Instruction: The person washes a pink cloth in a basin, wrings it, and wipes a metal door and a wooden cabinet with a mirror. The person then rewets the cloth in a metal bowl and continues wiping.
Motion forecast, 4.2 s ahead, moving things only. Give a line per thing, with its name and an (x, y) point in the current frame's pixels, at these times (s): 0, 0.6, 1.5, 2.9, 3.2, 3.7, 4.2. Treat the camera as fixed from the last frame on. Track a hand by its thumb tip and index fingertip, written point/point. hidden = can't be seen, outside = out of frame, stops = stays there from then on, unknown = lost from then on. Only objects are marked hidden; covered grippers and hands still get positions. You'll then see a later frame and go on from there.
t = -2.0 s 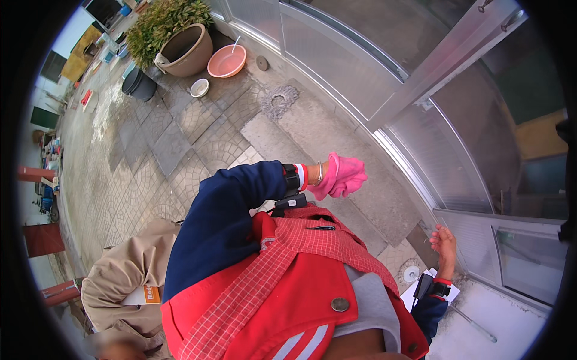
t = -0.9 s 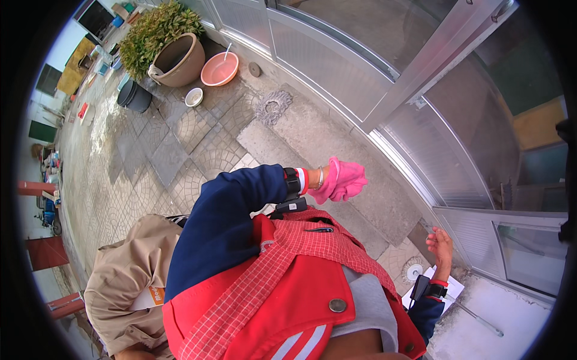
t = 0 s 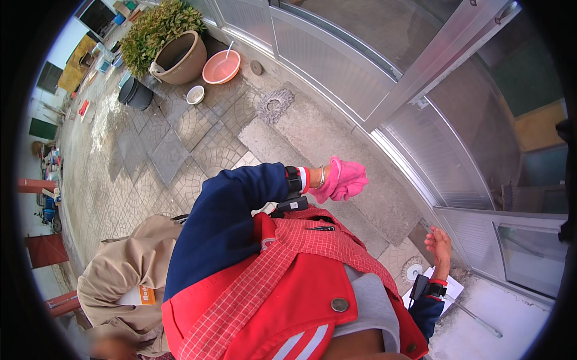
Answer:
small pink cloth: (344, 180) (339, 181) (312, 173) (419, 157) (459, 119) (447, 79) (453, 33)
metal-framed glass door: (487, 130) (487, 130) (531, 110) (540, 180) (553, 178) hidden hidden
left hand: (364, 175)/(356, 185) (360, 180)/(348, 188) (327, 158)/(330, 170) (431, 151)/(427, 160) (468, 123)/(465, 127) (452, 81)/(451, 83) (463, 41)/(459, 38)
right hand: (437, 229)/(431, 228) (434, 227)/(429, 227) (508, 41)/(508, 32) unknown

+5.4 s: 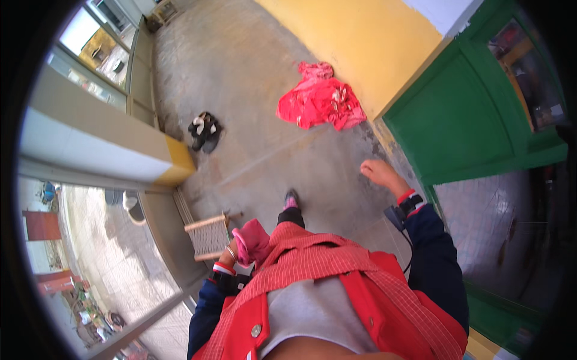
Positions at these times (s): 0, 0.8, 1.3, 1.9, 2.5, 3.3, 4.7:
small pink cloth: (252, 241) (206, 115) (195, 101) (216, 70) (240, 41) (269, 9) outside
red floral sheet: (320, 101) (320, 101) (323, 107) (319, 68) (320, 52) (289, 33) outside
left hand: (261, 254)/(265, 241) (202, 112)/(204, 110) (187, 97)/(192, 99) (208, 69)/(213, 68) (246, 38)/(248, 40) (283, 8)/(300, 6) outside
right hand: (363, 174)/(364, 172) (310, 85)/(312, 89) (306, 86)/(309, 88) (343, 36)/(342, 39) (347, 16)/(348, 19) (290, 1)/(292, 4) outside

